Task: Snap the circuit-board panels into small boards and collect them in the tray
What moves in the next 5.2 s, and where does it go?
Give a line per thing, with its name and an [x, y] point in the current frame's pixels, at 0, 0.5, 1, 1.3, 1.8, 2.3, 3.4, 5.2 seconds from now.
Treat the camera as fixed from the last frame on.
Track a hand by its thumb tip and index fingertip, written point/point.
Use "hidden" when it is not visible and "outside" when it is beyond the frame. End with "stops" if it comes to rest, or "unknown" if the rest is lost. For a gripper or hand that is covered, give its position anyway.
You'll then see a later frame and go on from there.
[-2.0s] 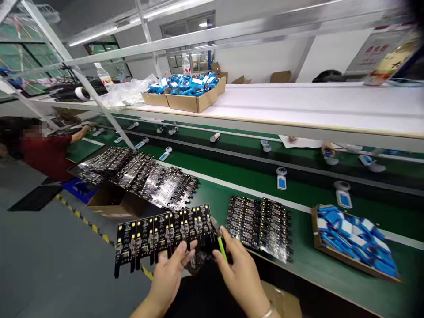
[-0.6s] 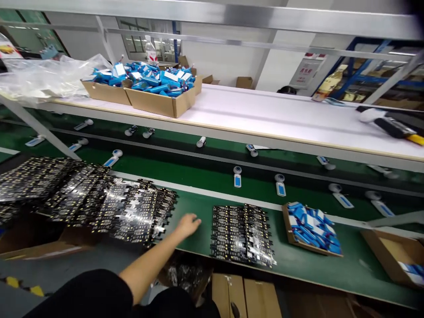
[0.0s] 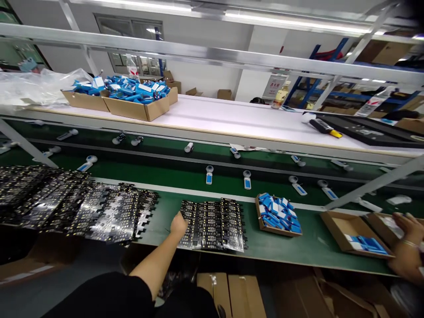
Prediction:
green-handled cutting pliers: hidden [225, 275] [194, 273] [186, 276] [180, 272] [176, 251] [182, 254] [208, 280]
black circuit-board panel: [189, 224] [176, 263] [137, 309] [119, 314] [92, 271] [124, 250] [119, 245] hidden
black circuit-board panel: hidden [181, 222] [181, 222] [181, 222] [181, 222] [181, 222] [181, 222] [161, 232]
left hand: [188, 218]/[185, 216] [178, 252]/[186, 229] [137, 298]/[155, 257] [122, 297]/[142, 257] [86, 267]/[90, 254] [125, 256]/[118, 265] [138, 250]/[140, 250] [154, 249]/[156, 223]

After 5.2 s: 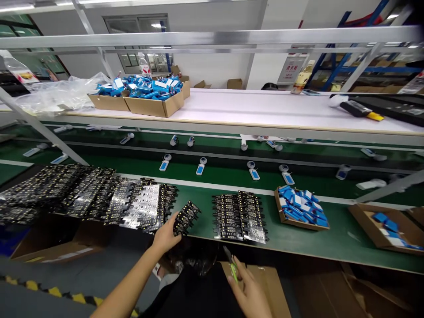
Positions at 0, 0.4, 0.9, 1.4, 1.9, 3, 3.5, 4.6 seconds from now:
green-handled cutting pliers: [233, 266] [213, 247] [209, 254] [209, 258] [200, 238] [209, 254] [225, 277] [240, 249]
black circuit-board panel: [184, 221] [180, 258] [171, 264] [146, 256] [153, 244] [150, 246] [143, 203] hidden
black circuit-board panel: hidden hidden hidden hidden hidden [218, 216] [218, 216] [201, 252]
left hand: [178, 236]/[179, 213] [163, 278]/[178, 240] [148, 290]/[166, 242] [145, 265]/[144, 231] [160, 245]/[170, 269] [162, 245]/[168, 263] [149, 199]/[144, 192] [192, 238]/[197, 234]
right hand: [232, 275]/[233, 256] [215, 255]/[211, 233] [215, 258]/[210, 238] [214, 265]/[209, 246] [196, 247]/[201, 228] [212, 262]/[210, 242] [230, 289]/[224, 267] [241, 260]/[243, 237]

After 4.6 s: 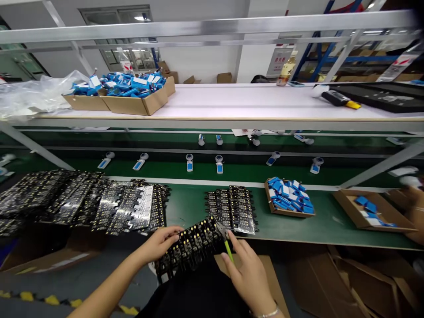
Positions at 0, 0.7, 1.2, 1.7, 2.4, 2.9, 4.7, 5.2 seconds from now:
green-handled cutting pliers: [227, 243] [209, 258] [199, 262] [190, 246] [196, 245] [190, 256] hidden hidden
black circuit-board panel: [189, 249] [159, 280] [134, 264] [148, 250] [142, 257] [129, 260] hidden hidden
black circuit-board panel: [211, 210] [211, 210] [211, 210] [211, 210] [211, 210] [211, 210] [211, 210] [198, 212]
left hand: [179, 237]/[185, 232] [150, 262]/[160, 256] [130, 253]/[133, 246] [154, 253]/[164, 272] [155, 260]/[169, 282] [146, 259]/[164, 271] [201, 212]/[199, 212] unknown
right hand: [227, 254]/[229, 232] [216, 265]/[210, 244] [205, 272]/[198, 251] [186, 256]/[192, 234] [194, 258]/[199, 235] [191, 266]/[191, 243] unknown

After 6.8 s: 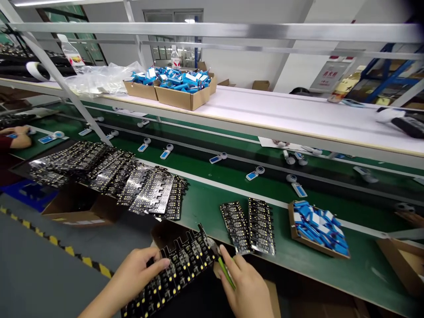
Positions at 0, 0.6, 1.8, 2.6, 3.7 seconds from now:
green-handled cutting pliers: [221, 261] [213, 263] [199, 255] [203, 238] [200, 246]
black circuit-board panel: [169, 275] [147, 275] [114, 259] [137, 248] [132, 248]
left hand: [167, 258]/[152, 271] [147, 255]/[130, 270] [114, 253]/[106, 258] [170, 247]/[169, 246] [171, 240]/[165, 238]
right hand: [226, 271]/[223, 246] [222, 270]/[213, 249] [208, 269]/[201, 245] [202, 247]/[204, 224] [198, 259]/[197, 236]

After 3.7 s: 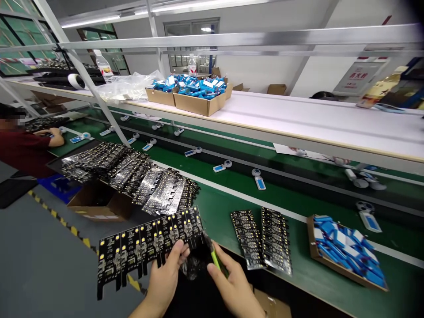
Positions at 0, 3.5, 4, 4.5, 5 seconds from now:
green-handled cutting pliers: [213, 253] [233, 270] [220, 265] [209, 261] [205, 251]
black circuit-board panel: hidden hidden [175, 276] [148, 288] [155, 287]
right hand: [210, 266]/[209, 241] [232, 284]/[227, 256] unknown

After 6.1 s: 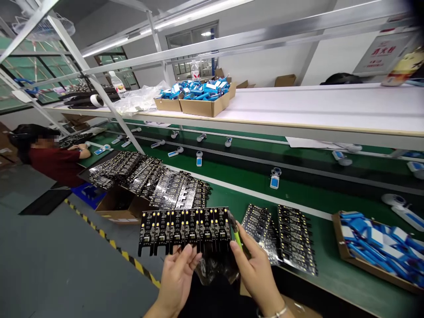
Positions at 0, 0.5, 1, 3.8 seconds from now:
green-handled cutting pliers: [236, 235] [236, 240] [228, 245] [263, 246]
left hand: [192, 248]/[188, 250] [195, 246]/[191, 245] [192, 237]/[187, 238] [216, 274]/[231, 237]
right hand: [233, 243]/[235, 223] [235, 249]/[236, 229] [228, 251]/[230, 233] [265, 258]/[260, 233]

